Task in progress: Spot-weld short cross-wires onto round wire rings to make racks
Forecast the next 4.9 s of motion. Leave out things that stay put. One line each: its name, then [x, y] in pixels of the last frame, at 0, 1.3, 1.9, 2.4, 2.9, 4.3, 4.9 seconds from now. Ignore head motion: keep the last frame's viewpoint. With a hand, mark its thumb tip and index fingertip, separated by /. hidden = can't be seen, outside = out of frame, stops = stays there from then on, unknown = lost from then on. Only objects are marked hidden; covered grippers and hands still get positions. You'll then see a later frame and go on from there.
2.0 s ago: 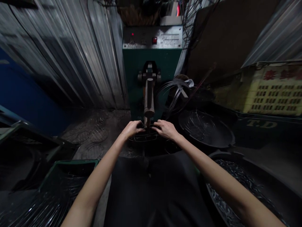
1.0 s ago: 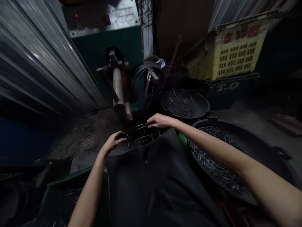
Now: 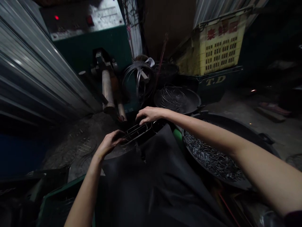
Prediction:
round wire rack: [137, 133] [127, 129] [124, 129] [127, 131] [133, 132] [125, 129] [127, 132]
left hand: [125, 139]/[124, 135] [120, 132]/[114, 126] [118, 127]/[115, 118] [118, 127]/[112, 115] [113, 132]/[109, 126] [115, 129]/[117, 125] [116, 128]/[118, 126]
right hand: [139, 126]/[135, 122] [133, 124]/[131, 122] [132, 119]/[131, 117] [137, 114]/[134, 116] [138, 121]/[135, 123] [129, 117]/[129, 118] [130, 118]/[128, 120]

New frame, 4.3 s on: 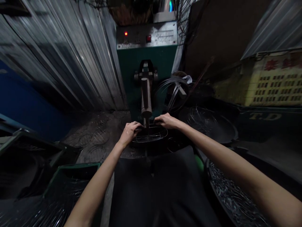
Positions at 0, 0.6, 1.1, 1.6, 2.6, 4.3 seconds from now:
round wire rack: [149, 134] [151, 138] [149, 146] [112, 163] hidden hidden
left hand: [141, 130]/[144, 128] [142, 130]/[144, 129] [137, 142]/[141, 137] [88, 166]/[89, 161] [142, 185]/[143, 180] [136, 176]/[135, 173]
right hand: [156, 124]/[155, 125] [156, 125]/[154, 126] [160, 141]/[157, 143] [131, 150]/[132, 150] [95, 165]/[96, 166] [234, 112]/[229, 109]

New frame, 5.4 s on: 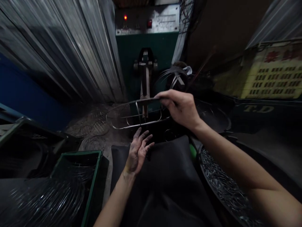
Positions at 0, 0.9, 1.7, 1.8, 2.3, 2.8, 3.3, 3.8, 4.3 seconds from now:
round wire rack: [138, 115] [136, 135] [136, 134] [136, 135] [137, 137] [134, 131] [133, 133] [133, 131] [131, 131]
left hand: [140, 138]/[141, 129] [136, 126]/[143, 126] [136, 123]/[143, 126] [135, 122]/[143, 126] [138, 126]/[140, 122] [136, 122]/[134, 119] [136, 126]/[132, 121] [137, 125]/[128, 122] [139, 130]/[131, 122]
right hand: [165, 97]/[157, 97] [157, 114]/[156, 109] [149, 111]/[148, 111] [148, 111]/[148, 111] [160, 123]/[157, 116] [150, 112]/[149, 113] [157, 124]/[156, 118] [150, 112]/[154, 114] [152, 112]/[152, 112]

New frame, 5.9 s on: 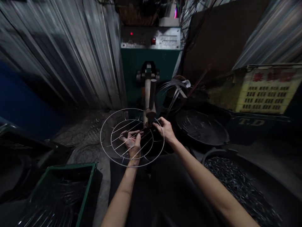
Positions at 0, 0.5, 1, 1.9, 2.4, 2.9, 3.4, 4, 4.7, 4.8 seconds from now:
round wire rack: [133, 138] [132, 136] [133, 138] [135, 140] [138, 142] [132, 141] [132, 137] [133, 135] [131, 138] [132, 137]
left hand: [140, 133]/[128, 132] [129, 131]/[138, 132] [129, 130]/[139, 128] [134, 137]/[141, 129] [140, 140]/[140, 139] [136, 137]/[135, 135] [136, 133]/[134, 131] [132, 131]/[134, 132] [132, 132]/[132, 135] [132, 131]/[132, 134]
right hand: [153, 123]/[156, 124] [162, 145]/[160, 136] [160, 138]/[158, 136] [154, 122]/[155, 124] [163, 133]/[162, 127] [156, 127]/[158, 127] [155, 123]/[157, 124] [160, 140]/[158, 131] [156, 127]/[154, 128] [156, 126]/[154, 127]

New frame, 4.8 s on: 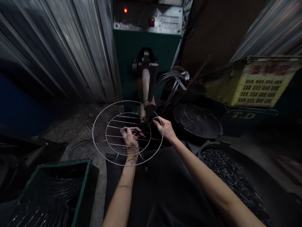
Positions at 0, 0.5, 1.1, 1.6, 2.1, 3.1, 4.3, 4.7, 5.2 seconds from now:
round wire rack: [128, 133] [128, 135] [126, 130] [124, 127] [125, 129] [136, 155] [152, 173] [154, 172] [154, 172]
thin wire ring: hidden hidden hidden hidden hidden hidden hidden [183, 105] [177, 141]
left hand: [129, 127]/[129, 130] [130, 129]/[130, 131] [128, 125]/[126, 127] [129, 124]/[128, 125] [133, 127]/[129, 128] [152, 159]/[145, 156] [197, 193]/[191, 189] [202, 98]/[205, 92] [198, 93]/[191, 83]
right hand: [154, 121]/[151, 122] [156, 121]/[153, 118] [153, 121]/[154, 121] [153, 118]/[153, 118] [157, 130]/[157, 130] [182, 154]/[182, 158] [187, 87]/[182, 88] [197, 117]/[191, 118] [201, 169]/[193, 172]

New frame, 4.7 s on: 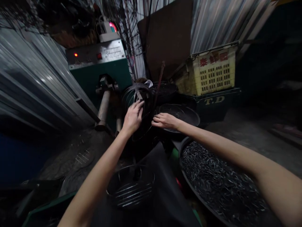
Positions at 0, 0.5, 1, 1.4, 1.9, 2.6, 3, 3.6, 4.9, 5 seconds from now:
round wire rack: [131, 188] [131, 188] [131, 188] [131, 188] [131, 188] [131, 188] [127, 169] [132, 184] [121, 144] [121, 144]
thin wire ring: [142, 115] [144, 149] [177, 135] [192, 122] [164, 147] [128, 198] [120, 171] [126, 182] [116, 143] [116, 143]
left hand: [143, 109]/[146, 103] [151, 101]/[146, 94] [152, 103]/[146, 94] [146, 107]/[144, 93] [128, 132]/[140, 128] [112, 177]/[115, 176] [111, 174]/[113, 172] [117, 176]/[120, 174] [110, 142]/[112, 141] [110, 142]/[112, 141]
right hand: [156, 122]/[153, 124] [166, 170]/[161, 175] [198, 160]/[190, 154] [217, 127]/[212, 122] [203, 152]/[200, 151] [127, 170]/[124, 167] [132, 162]/[128, 161] [135, 169]/[130, 168] [123, 137]/[124, 137] [123, 137]/[125, 137]

